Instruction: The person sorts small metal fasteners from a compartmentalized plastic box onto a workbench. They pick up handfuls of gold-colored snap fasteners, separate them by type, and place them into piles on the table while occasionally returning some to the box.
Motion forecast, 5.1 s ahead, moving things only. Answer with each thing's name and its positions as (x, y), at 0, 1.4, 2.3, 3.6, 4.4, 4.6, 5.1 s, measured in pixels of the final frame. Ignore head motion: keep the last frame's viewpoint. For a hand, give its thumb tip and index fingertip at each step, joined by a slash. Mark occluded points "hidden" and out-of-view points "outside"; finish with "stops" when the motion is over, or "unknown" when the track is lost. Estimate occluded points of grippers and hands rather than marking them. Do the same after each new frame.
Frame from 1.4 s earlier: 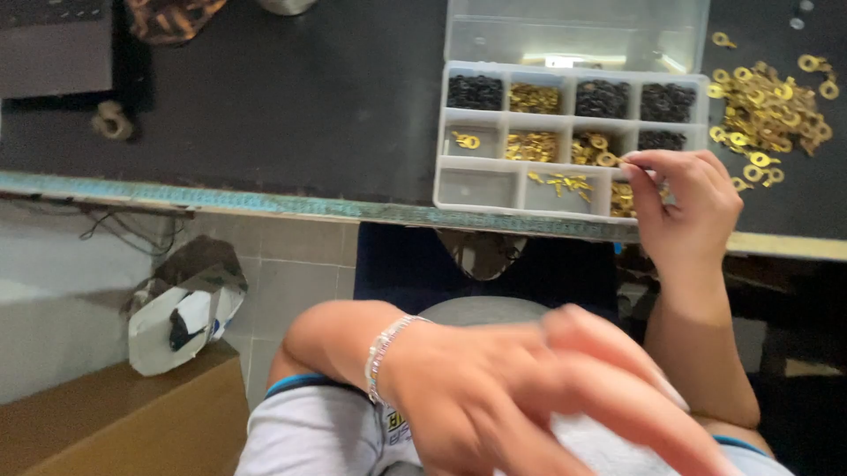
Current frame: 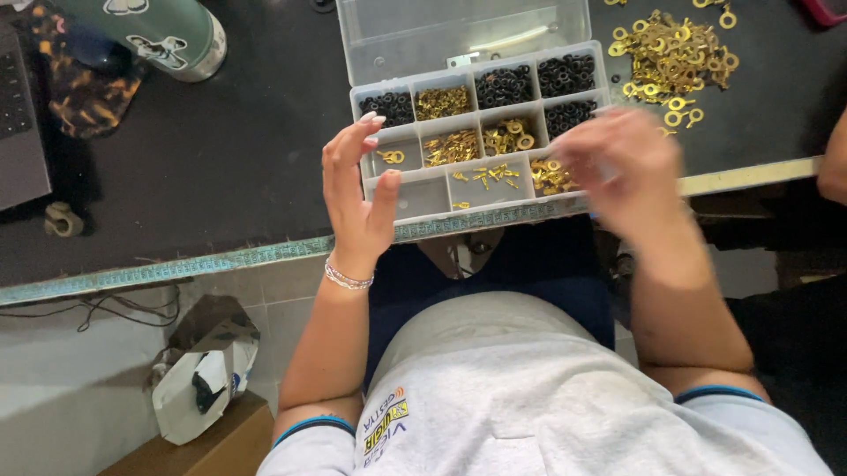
handful of gold ring terminals: hidden (566, 46) (466, 75) hidden (380, 83) (388, 76) (393, 79)
gold ring terminal: hidden hidden hidden (496, 117) (404, 161) (381, 172) (381, 172)
left hand: (392, 177)/(369, 121) (503, 78)/(512, 29) (462, 45)/(495, 48) (405, 110)/(399, 130) (385, 46)/(409, 67) (392, 48)/(411, 63) (400, 51)/(419, 64)
right hand: (566, 148)/(554, 152) (564, 40)/(577, 31) (482, 51)/(477, 38) (514, 113)/(505, 109) (416, 148)/(401, 135) (508, 134)/(499, 128) (538, 141)/(522, 152)

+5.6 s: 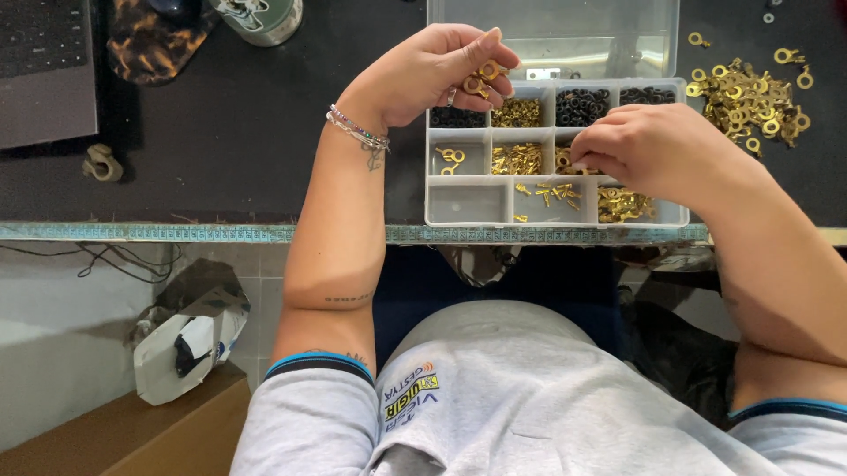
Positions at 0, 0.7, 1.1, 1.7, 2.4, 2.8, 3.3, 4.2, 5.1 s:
handful of gold ring terminals: (482, 81) (486, 82) (502, 99) (530, 129) (522, 118) (521, 116) (537, 115) (766, 110) hidden
small clump of gold ring terminals: hidden (608, 136) (608, 129) (536, 117) hidden hidden hidden hidden hidden
left hand: (500, 38)/(513, 72) (503, 48)/(517, 74) (538, 102)/(525, 129) (544, 63)/(566, 132) (538, 52)/(562, 119) (545, 67)/(563, 122) (558, 85)/(538, 117) (762, 128)/(744, 126) (741, 128)/(812, 115)
right hand: (585, 158)/(583, 161) (609, 120)/(610, 117) (614, 106)/(615, 107) (540, 100)/(542, 99) (554, 76)/(552, 65) (614, 91)/(612, 86) (757, 140)/(758, 144) (798, 148)/(792, 144) (779, 146)/(788, 135)

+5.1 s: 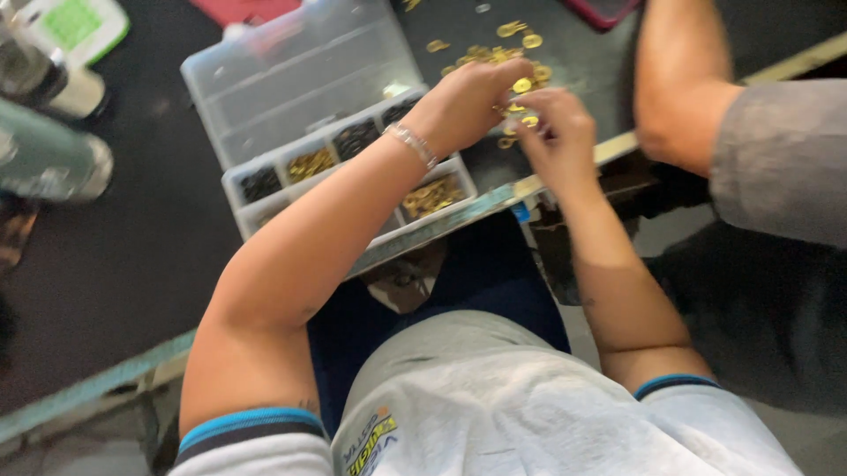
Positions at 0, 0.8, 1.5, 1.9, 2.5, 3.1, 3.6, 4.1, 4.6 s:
left hand: (491, 110)/(527, 81) (517, 113)/(522, 86) (514, 123)/(505, 124) (427, 166)/(437, 181) (380, 150)/(382, 167) (380, 178)/(378, 192) (362, 179)/(373, 192) (363, 193)/(371, 193) (377, 188)/(379, 174)
right hand: (511, 116)/(514, 104) (536, 104)/(530, 96) (522, 115)/(525, 103) (522, 117)/(524, 113) (515, 121)/(514, 126) (511, 128)/(510, 121) stops

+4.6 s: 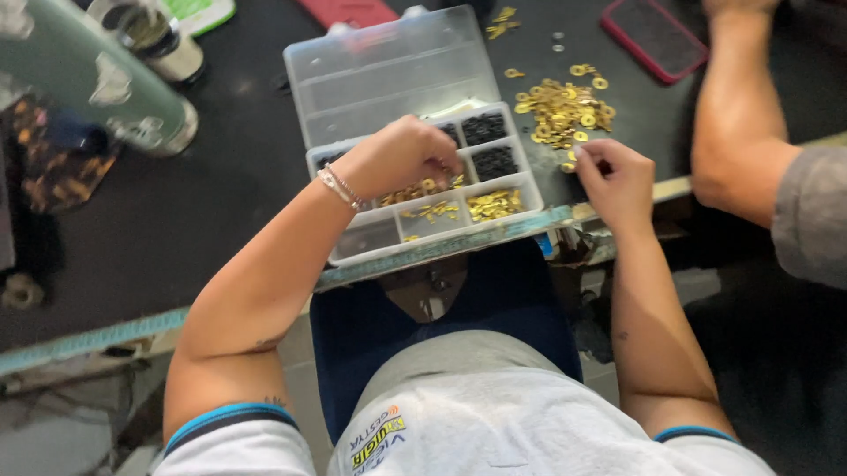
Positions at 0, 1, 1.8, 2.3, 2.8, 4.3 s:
handful of gold ring terminals: (443, 178) (531, 155) (555, 179) (560, 184) (557, 187) (607, 172)
gold ring terminal: hidden hidden hidden hidden (549, 169) (390, 160)
left hand: (450, 187)/(455, 175) (519, 151)/(554, 137) (526, 170)/(555, 144) (537, 160)/(546, 169) (536, 170)/(553, 167) (384, 157)/(375, 155)
right hand: (576, 155)/(576, 152) (557, 116)/(522, 89) (577, 140)/(554, 111) (582, 142)/(556, 123) (575, 148)/(553, 131) (630, 137)/(619, 120)

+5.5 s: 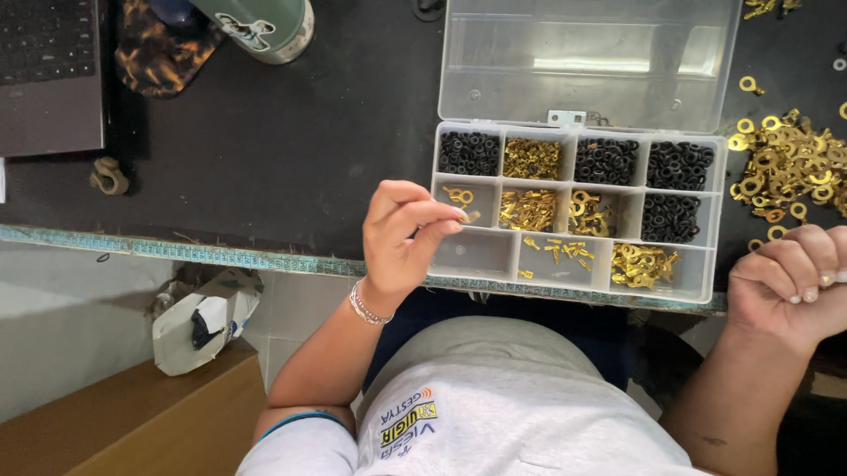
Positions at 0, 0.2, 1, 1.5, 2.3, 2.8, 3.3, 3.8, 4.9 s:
handful of gold ring terminals: hidden hidden (811, 283) (737, 330) (740, 330) hidden hidden hidden (817, 275)
gold ring terminal: hidden hidden hidden hidden (790, 311) (439, 188) (472, 233) (456, 220) hidden
left hand: (454, 219)/(458, 213) (451, 210)/(457, 208) (492, 219)/(493, 202) (796, 313)/(815, 336) (773, 302)/(781, 304) (423, 193)/(414, 193) (472, 238)/(463, 233) (437, 225)/(437, 227) (377, 180)/(387, 185)
right hand: (834, 257)/(840, 286) (842, 254)/(837, 285) outside (846, 298)/(786, 245) (811, 285)/(763, 259) outside/(834, 368) outside/(814, 339) outside outside

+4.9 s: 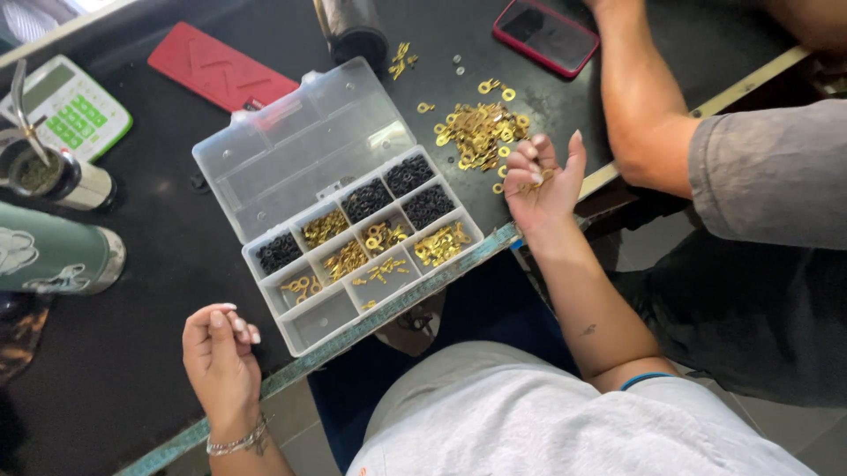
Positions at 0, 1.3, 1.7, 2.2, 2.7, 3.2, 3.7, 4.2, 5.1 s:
handful of gold ring terminals: (537, 178) (525, 205) (500, 225) (500, 222) (500, 219) (509, 219) (512, 215) (515, 211) (532, 204)
small black washer: hidden (521, 186) (497, 205) (498, 200) (500, 196) (508, 194) (492, 183) (475, 172) hidden
left hand: (216, 313)/(229, 312) (314, 310)/(323, 330) (481, 241)/(479, 230) (514, 231)/(510, 219) (487, 193)/(483, 198) (447, 183)/(462, 202) (506, 190)/(492, 202) (477, 175)/(458, 185) (262, 240)/(251, 245)
right hand: (574, 133)/(541, 147) (563, 154)/(525, 142) (546, 172)/(490, 150) (541, 168)/(483, 150) (541, 165)/(493, 146) (553, 166)/(499, 134) (557, 160)/(501, 134) (548, 158)/(507, 151) (543, 160)/(540, 183)

